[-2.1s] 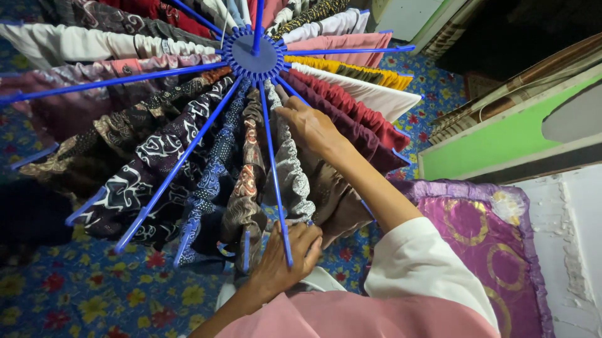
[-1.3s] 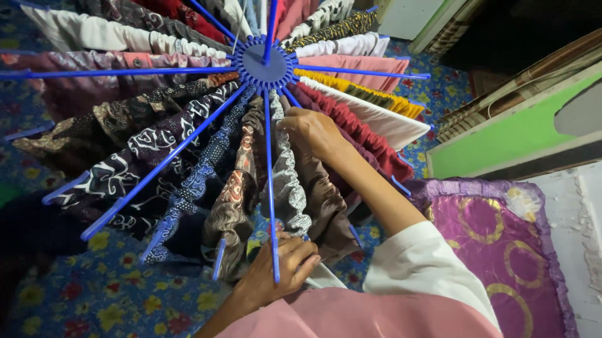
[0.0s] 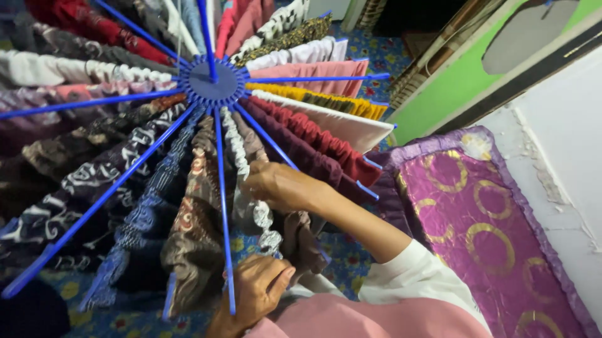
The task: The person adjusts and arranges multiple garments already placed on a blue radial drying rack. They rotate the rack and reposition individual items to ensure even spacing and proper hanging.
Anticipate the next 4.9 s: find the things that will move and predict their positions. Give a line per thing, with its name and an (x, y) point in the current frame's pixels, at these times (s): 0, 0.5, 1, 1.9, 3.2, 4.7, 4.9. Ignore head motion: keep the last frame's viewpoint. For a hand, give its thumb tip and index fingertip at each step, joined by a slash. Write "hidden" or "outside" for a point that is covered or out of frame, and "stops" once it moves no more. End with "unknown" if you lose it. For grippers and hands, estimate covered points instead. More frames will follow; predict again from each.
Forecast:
plain taupe scarf: (296, 228) (296, 228) (296, 228) (296, 228) (279, 211) (256, 204) (257, 205)
left hand: (291, 270)/(288, 272) (297, 273)/(293, 273) (300, 268)/(294, 271) (302, 271)/(299, 270) (255, 233)/(250, 209) (319, 278)/(304, 257) (321, 282)/(306, 258)
right hand: (259, 198)/(252, 194) (257, 207)/(248, 203) (259, 199)/(254, 193) (274, 229)/(261, 216) (295, 228)/(288, 206) (258, 155)/(240, 143) (259, 148)/(241, 134)

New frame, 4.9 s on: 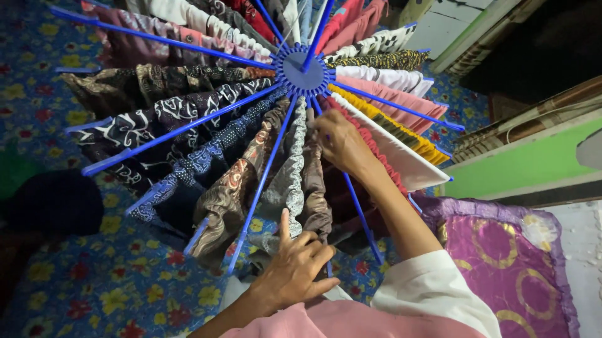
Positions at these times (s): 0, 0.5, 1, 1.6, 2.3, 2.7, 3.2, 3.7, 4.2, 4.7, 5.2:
left hand: (337, 281)/(331, 255) (336, 283)/(331, 255) (332, 286)/(329, 256) (330, 288)/(325, 259) (330, 288)/(324, 262) (330, 286)/(322, 264) (329, 285)/(322, 263) (324, 292)/(322, 252) (318, 286)/(315, 263) (310, 271)/(302, 245) (319, 236)/(302, 209)
right hand: (321, 142)/(311, 125) (314, 131)/(308, 122) (314, 121)/(309, 119) (314, 125)/(308, 120) (309, 139)/(307, 136) (314, 149)/(310, 140) (314, 138)/(309, 132) (307, 170)/(305, 164) (308, 188)/(306, 180) (316, 199)/(308, 185) (336, 235)/(328, 214)

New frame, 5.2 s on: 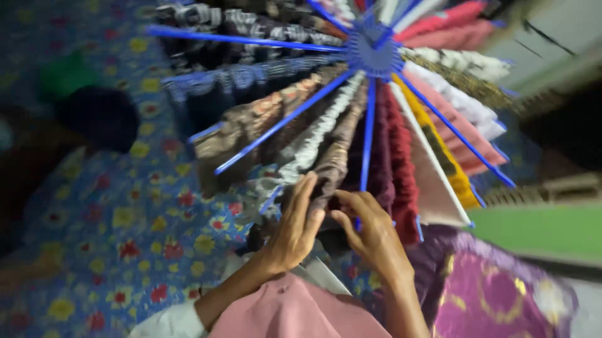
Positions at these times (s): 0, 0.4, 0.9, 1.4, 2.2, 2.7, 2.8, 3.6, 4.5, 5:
blue radial drying rack: (374, 50) (376, 50) (373, 46) (370, 44) (373, 47) (389, 61) (390, 63) (385, 57) (381, 53) (368, 48)
plain taupe scarf: (336, 153) (331, 166) (333, 162) (339, 161) (355, 168) (382, 194) (383, 195) (374, 183) (339, 166) (313, 158)
left hand: (319, 211)/(313, 179) (318, 208)/(313, 178) (311, 184)/(326, 170) (315, 201)/(326, 195) (319, 213)/(319, 186) (347, 254)/(346, 224) (344, 253)/(348, 225) (341, 247)/(341, 235) (317, 247)/(325, 233) (293, 240)/(301, 229)
right hand: (335, 215)/(336, 193) (324, 226)/(323, 201) (308, 244)/(313, 213) (314, 246)/(314, 220) (320, 258)/(334, 215) (347, 272)/(356, 227) (350, 277)/(357, 232) (348, 197)/(366, 164) (334, 172)/(336, 155) (335, 142)/(349, 124)

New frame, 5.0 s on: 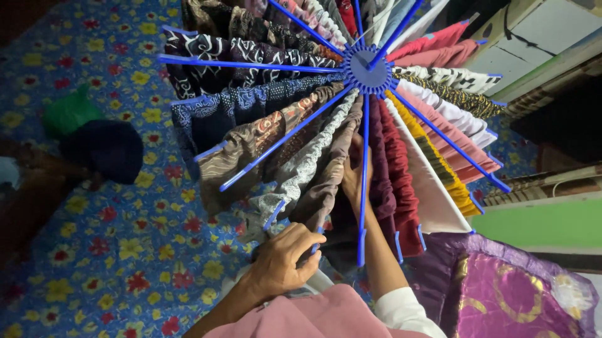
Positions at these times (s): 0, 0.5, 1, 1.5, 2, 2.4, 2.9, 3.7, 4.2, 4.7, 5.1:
blue radial drying rack: (368, 69) (364, 69) (365, 75) (368, 72) (370, 70) (369, 67) (369, 64) (363, 60) (354, 57) stops
grey-white patterned scarf: (310, 157) (310, 157) (310, 157) (310, 157) (307, 159) (311, 164) (319, 164) (340, 135) stops
plain taupe scarf: (332, 171) (316, 166) (317, 167) (317, 173) (336, 177) stops
brown batik scarf with orange motifs: (263, 131) (263, 131) (263, 131) (263, 131) (263, 131) (263, 131) (263, 131) (280, 150) (285, 151) (286, 157) (287, 159)
left hand: (316, 252)/(323, 240) (300, 258)/(302, 244) (297, 253)/(306, 228) (295, 251)/(307, 228) (277, 241)/(268, 210) (284, 237)/(282, 213) (293, 239)/(291, 215) (294, 286)/(306, 245) (243, 201)/(242, 185) (250, 206)/(249, 188) (253, 205)/(252, 189)
right hand: (341, 155)/(353, 138) (314, 216)/(311, 193) (371, 150)/(356, 135) (347, 128)/(346, 131) (352, 116)/(344, 104) (353, 112)/(346, 116) (356, 120)/(350, 115) (349, 102)/(337, 90) (323, 108)/(318, 105) (325, 109)/(315, 104) (296, 144)/(288, 146)

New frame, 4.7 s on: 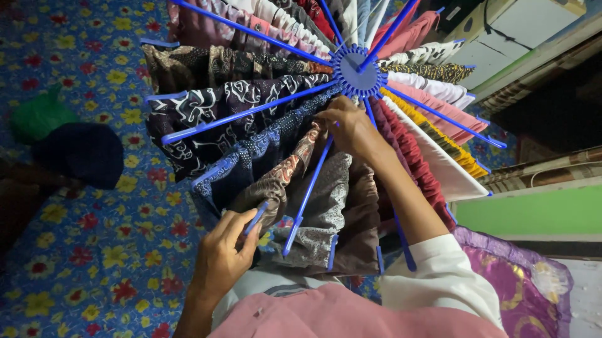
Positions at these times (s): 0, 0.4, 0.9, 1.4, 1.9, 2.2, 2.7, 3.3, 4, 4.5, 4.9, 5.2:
blue radial drying rack: (358, 72) (356, 72) (355, 69) (354, 71) (352, 72) (351, 72) (351, 70) (348, 69) (348, 67) (348, 66) (351, 70) (353, 69)
brown batik scarf with orange motifs: (285, 170) (286, 171) (293, 170) (297, 167) (298, 165) (301, 163) (309, 160) (312, 157) (315, 155) (315, 157) (316, 161) (317, 154)
left hand: (256, 229)/(254, 212) (260, 229)/(258, 214) (268, 229)/(266, 214) (273, 231)/(272, 217) (281, 237)/(284, 212) (285, 238)/(285, 209) (284, 220)/(288, 207) (293, 222)/(300, 208) (284, 202)/(298, 189) (293, 226)/(301, 225) (288, 225)/(295, 219) (305, 247)/(299, 204)
right hand: (325, 121)/(315, 117) (299, 161)/(291, 163) (298, 173)/(293, 170) (292, 199)/(279, 189) (304, 196)/(296, 192) (310, 192)/(292, 186) (310, 197)/(301, 179) (315, 192)/(300, 173) (317, 187)/(306, 178) (316, 188)/(303, 172) (312, 197)/(302, 194) (314, 193)/(302, 191)

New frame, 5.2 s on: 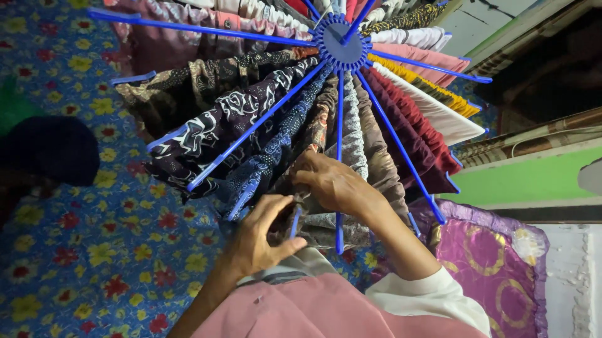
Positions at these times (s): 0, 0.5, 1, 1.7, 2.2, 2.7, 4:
brown batik scarf with orange motifs: (309, 153) (309, 159) (308, 159) (318, 152) (295, 177) stops
left hand: (304, 242)/(293, 197) (290, 234)/(292, 208) (289, 239)/(286, 236) (244, 224)/(233, 199) (248, 211)/(239, 195) (247, 212)/(242, 196) (254, 219)/(248, 201)
right hand: (308, 183)/(295, 182) (306, 206)/(303, 199) (300, 217)/(295, 211) (303, 222)/(282, 194) (293, 160)/(279, 139) (276, 166)/(262, 160) (301, 137)/(287, 119)

